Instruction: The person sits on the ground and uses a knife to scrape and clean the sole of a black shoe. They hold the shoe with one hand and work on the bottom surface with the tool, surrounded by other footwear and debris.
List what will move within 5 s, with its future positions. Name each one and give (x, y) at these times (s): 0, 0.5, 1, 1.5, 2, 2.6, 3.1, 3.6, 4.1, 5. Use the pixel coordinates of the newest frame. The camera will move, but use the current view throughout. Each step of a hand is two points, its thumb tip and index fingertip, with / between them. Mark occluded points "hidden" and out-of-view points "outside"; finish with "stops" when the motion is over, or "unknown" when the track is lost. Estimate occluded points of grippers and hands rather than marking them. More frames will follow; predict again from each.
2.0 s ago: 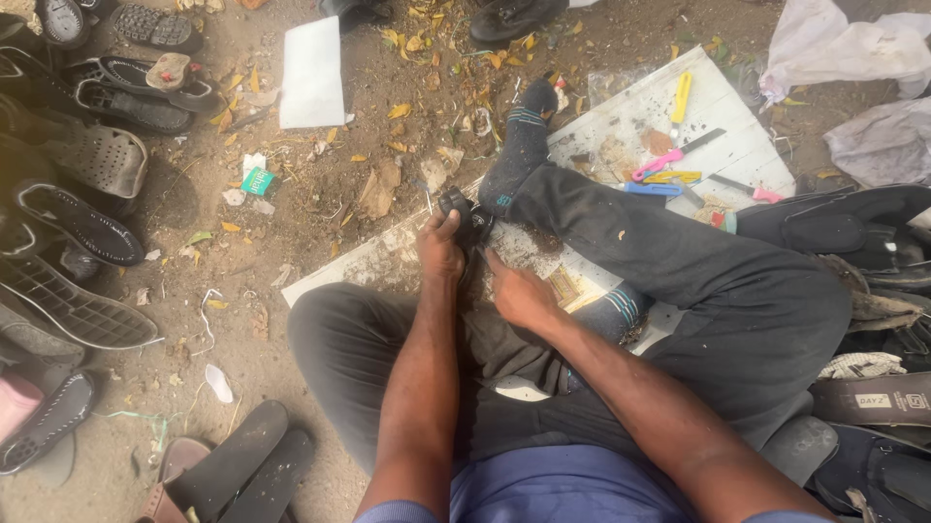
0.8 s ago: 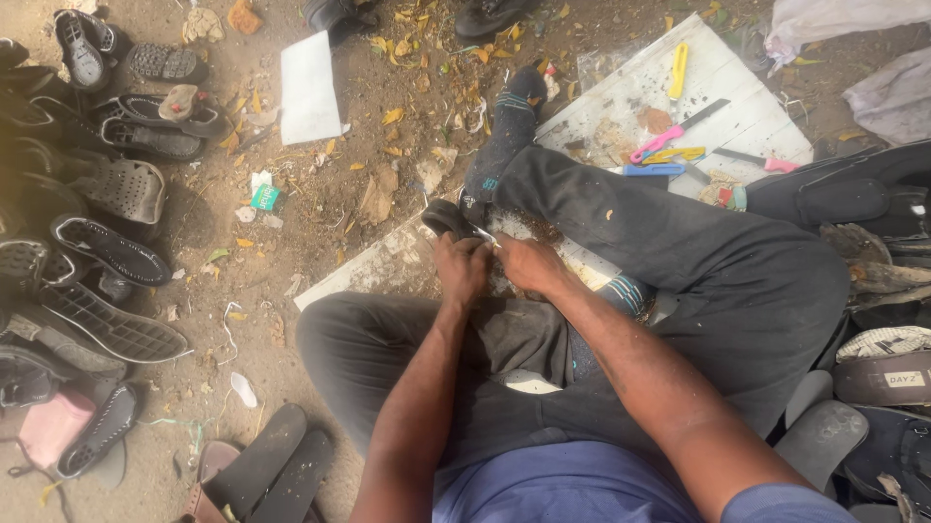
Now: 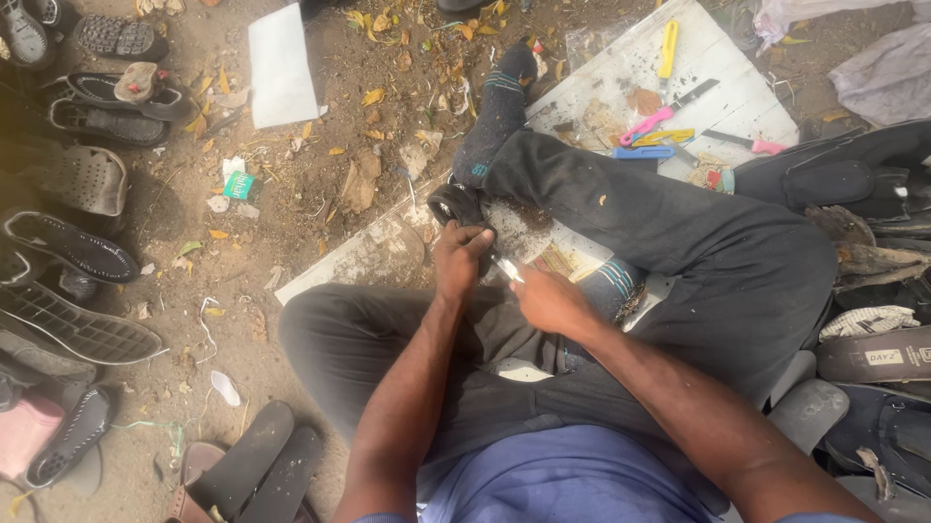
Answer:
knife with yellow and black handle: (512, 273) (508, 266) (506, 276) (514, 269) (458, 229) (459, 251) (491, 250) (523, 250) (482, 230) (470, 229)
small black strap shoe: (461, 212) (465, 214) (470, 218) (456, 230) (439, 224) (439, 233) (463, 294) (426, 189) (422, 196) (355, 188)
black stitched shoe sole: hidden hidden hidden hidden hidden hidden (477, 218) (477, 218) (453, 205) (441, 200)
left hand: (488, 235)/(490, 238) (488, 231)/(493, 231) (474, 230)/(475, 224) (465, 244)/(445, 245) (446, 238)/(437, 245) (442, 244)/(434, 253) (476, 302)/(473, 308) (463, 199)/(445, 208) (421, 210)/(418, 209) (351, 192)/(353, 185)
right hand: (519, 287)/(522, 282) (506, 273)/(513, 271) (502, 290)/(512, 285) (515, 289)/(524, 251) (472, 250)/(464, 221) (482, 270)/(464, 243) (512, 315)/(509, 312) (537, 254)/(525, 240) (493, 249)/(487, 224) (484, 250)/(479, 225)

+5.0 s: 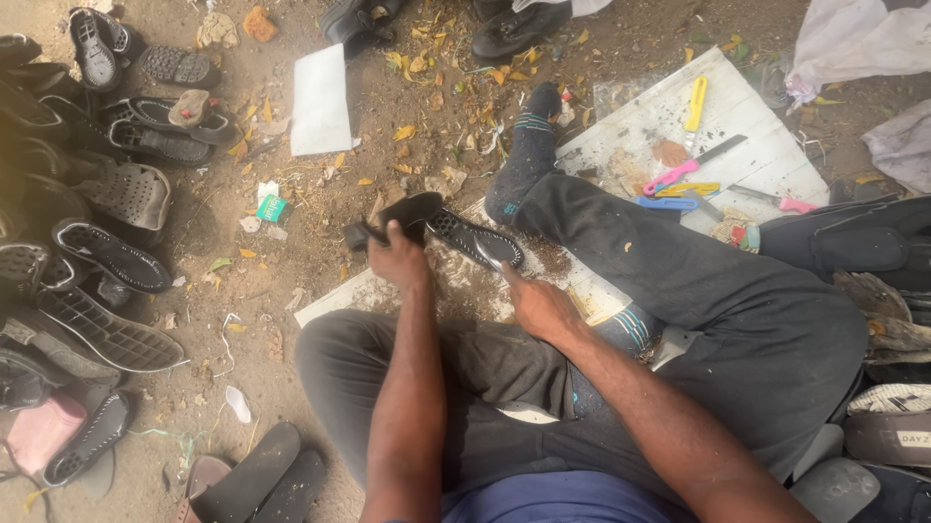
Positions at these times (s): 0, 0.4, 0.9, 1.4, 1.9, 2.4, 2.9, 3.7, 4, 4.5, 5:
knife with yellow and black handle: (502, 269) (503, 266) (525, 261) (559, 269) (529, 270) (536, 242) (540, 281) (505, 270) (494, 254) (495, 255) (502, 271)
worn black leather shoe: hidden outside outside outside outside (466, 206) (477, 232) (485, 233) stops
left hand: (392, 222)/(395, 216) outside (467, 258)/(478, 221) (196, 158)/(133, 130) outside (456, 246)/(442, 242) (473, 264)/(468, 256) (477, 267)/(482, 259) (481, 255)/(486, 254) (486, 255)/(484, 250) (483, 250)/(480, 248)
right hand: (513, 292)/(510, 265) (512, 291)/(510, 261) (529, 277)/(524, 239) (565, 291)/(562, 261) (541, 285)/(532, 262) (543, 262)/(542, 241) (550, 313)/(551, 281) (516, 295)/(517, 268) (506, 282)/(508, 257) (510, 281)/(511, 257) (509, 286)/(504, 274)

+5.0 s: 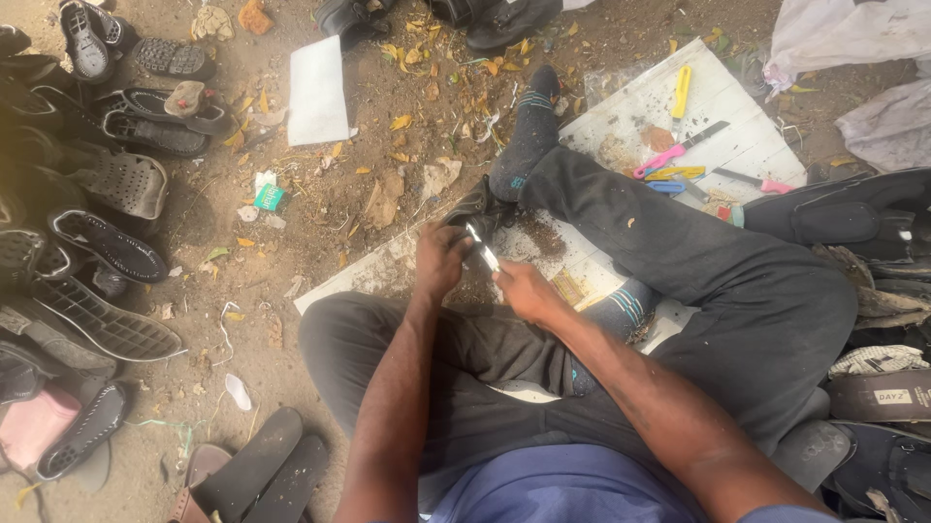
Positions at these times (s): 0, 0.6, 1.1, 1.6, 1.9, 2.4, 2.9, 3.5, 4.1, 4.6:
knife with yellow and black handle: (490, 260) (498, 278) (523, 306) (519, 311) (523, 319) (535, 294) (525, 298) (547, 313) (514, 236) (504, 249)
worn black leather shoe: (473, 218) (496, 232) (511, 236) (520, 244) (521, 242) (541, 243) (543, 246) (532, 252) (475, 229) (474, 216)
left hand: (471, 240)/(469, 239) (493, 256)/(492, 250) (513, 257)/(515, 252) (511, 261)/(524, 257) (513, 281)/(518, 272) (552, 261)/(542, 261) (547, 238)/(544, 241) (511, 266)/(513, 264) (505, 222)/(503, 222) (488, 208)/(482, 223)
right hand: (498, 274)/(493, 263) (495, 289)/(489, 298) (515, 309)/(514, 304) (515, 313)/(514, 312) (515, 321)/(516, 321) (524, 302)/(526, 313) (511, 307)/(513, 311) (539, 322)/(538, 326) (513, 243)/(516, 246) (503, 257)/(502, 261)

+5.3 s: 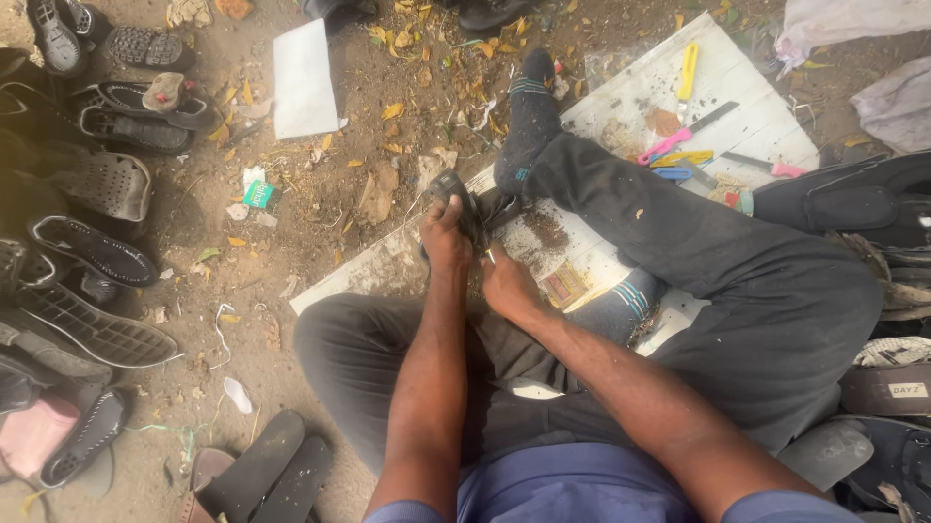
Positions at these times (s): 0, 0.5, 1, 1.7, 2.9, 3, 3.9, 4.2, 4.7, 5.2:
knife with yellow and black handle: (489, 254) (506, 267) (496, 240) (486, 320) (512, 324) (522, 322) (478, 225) (481, 262) (468, 270) (552, 278)
worn black leather shoe: (455, 212) (452, 212) (462, 210) (458, 218) (476, 246) (463, 238) (445, 230) (434, 250) (425, 273) (409, 304)
black stitched shoe sole: (498, 206) (498, 206) (498, 206) (498, 206) (496, 241) (494, 236) (491, 207) (491, 221) (484, 225) (487, 233)
left hand: (454, 197)/(459, 197) (459, 189)/(464, 194) (483, 230)/(481, 227) (459, 213)/(465, 212) (453, 228)/(427, 200) (453, 226)/(447, 198) (464, 205)/(457, 223) (450, 210)/(443, 225) (441, 239)/(436, 250) (397, 266)/(392, 269)
right hand: (485, 266)/(493, 247) (505, 274)/(509, 267) (494, 242)/(496, 238) (490, 329)/(486, 314) (519, 330)/(514, 322) (527, 329)/(513, 315) (487, 245)/(488, 224) (489, 286)/(485, 262) (490, 287)/(478, 269) (558, 286)/(547, 267)

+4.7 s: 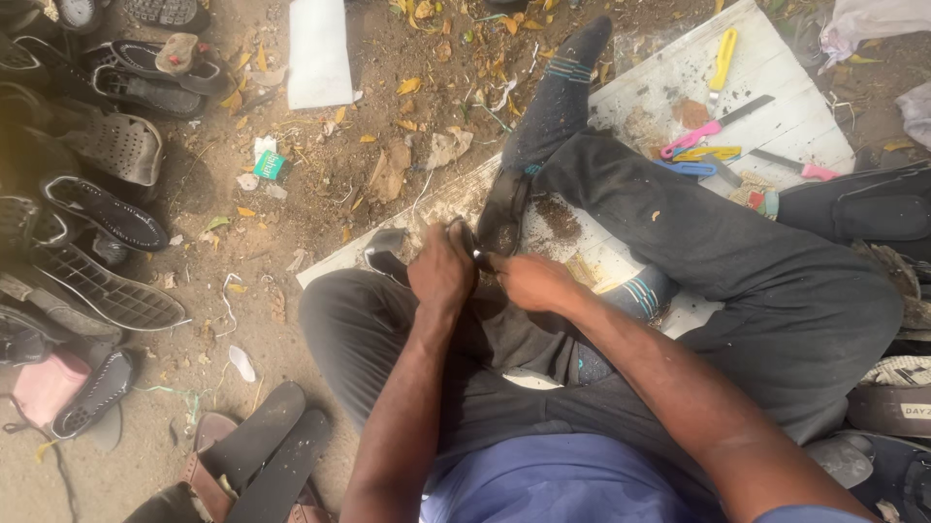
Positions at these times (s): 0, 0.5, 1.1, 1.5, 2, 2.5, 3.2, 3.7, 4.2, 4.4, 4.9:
knife with yellow and black handle: (482, 257) (570, 272) (529, 242) (521, 274) (516, 269) (509, 270) (540, 248) (499, 232) (488, 243) (494, 225) (526, 258)
worn black leather shoe: (436, 259) (419, 292) (455, 242) (457, 232) (420, 224) hidden hidden hidden hidden hidden hidden
black stitched shoe sole: (502, 215) (505, 227) (505, 227) (505, 227) (505, 227) (505, 227) (454, 226) hidden hidden hidden hidden
black Mary Jane shoe: hidden hidden hidden hidden outside outside outside outside outside (433, 139) (432, 187)
left hand: (455, 225)/(449, 234) (408, 253)/(403, 255) (483, 235)/(468, 208) (483, 238)/(477, 199) (446, 214)/(438, 210) outside (417, 236)/(422, 246) (422, 4)/(419, 13) (459, 19)/(450, 18) (425, 177)/(423, 170) (438, 201)/(421, 194)
right hand: (504, 277)/(492, 257) (576, 282)/(565, 260) (533, 254)/(530, 231) (527, 291)/(529, 258) (523, 292)/(518, 261) (520, 289)/(511, 260) (544, 267)/(543, 229) (507, 251)/(505, 220) (499, 262)/(500, 236) (501, 250)/(502, 220) (525, 269)/(527, 240)

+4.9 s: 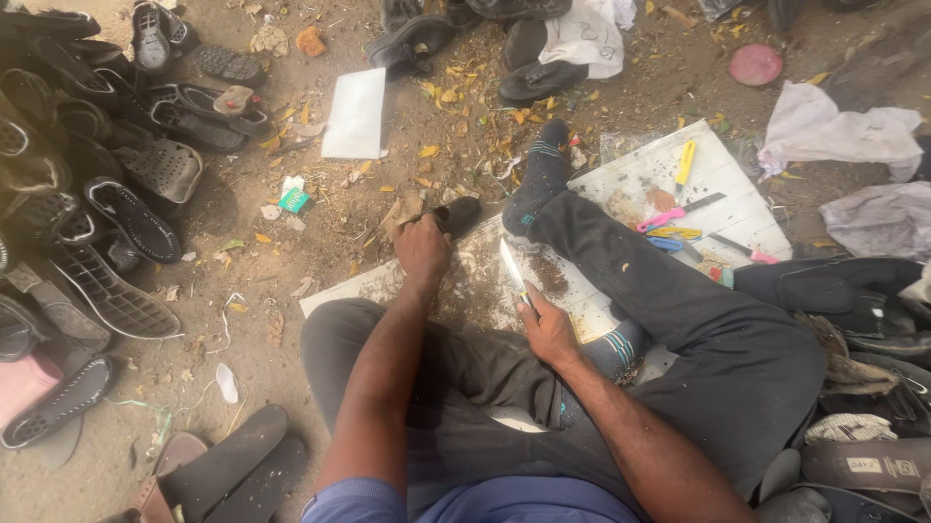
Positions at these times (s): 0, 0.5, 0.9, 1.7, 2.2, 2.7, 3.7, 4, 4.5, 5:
knife with yellow and black handle: (522, 292) (523, 280) (497, 249) (512, 262) (501, 277) (490, 280) (506, 282) (530, 289) (525, 321) (524, 292)
black Mary Jane shoe: (445, 221) (489, 240) (486, 237) (499, 234) (498, 235) (496, 241) (501, 233) (512, 244) (510, 257) (508, 259)
left hand: (450, 232)/(436, 223) (480, 257)/(480, 253) (483, 255)/(483, 251) (491, 250)/(487, 242) (485, 243)/(484, 238) (483, 244)/(482, 237) (487, 258)/(484, 255) (515, 258)/(508, 258) (513, 261)/(511, 261) (506, 264)/(510, 263)
right hand: (520, 301)/(525, 277) (521, 296)/(526, 266) (501, 271)/(500, 241) (512, 276)/(515, 250) (503, 286)/(500, 269) (489, 287)/(487, 277) (505, 292)/(502, 275) (533, 297)/(529, 282) (524, 317)/(528, 296) (523, 295)/(523, 293)

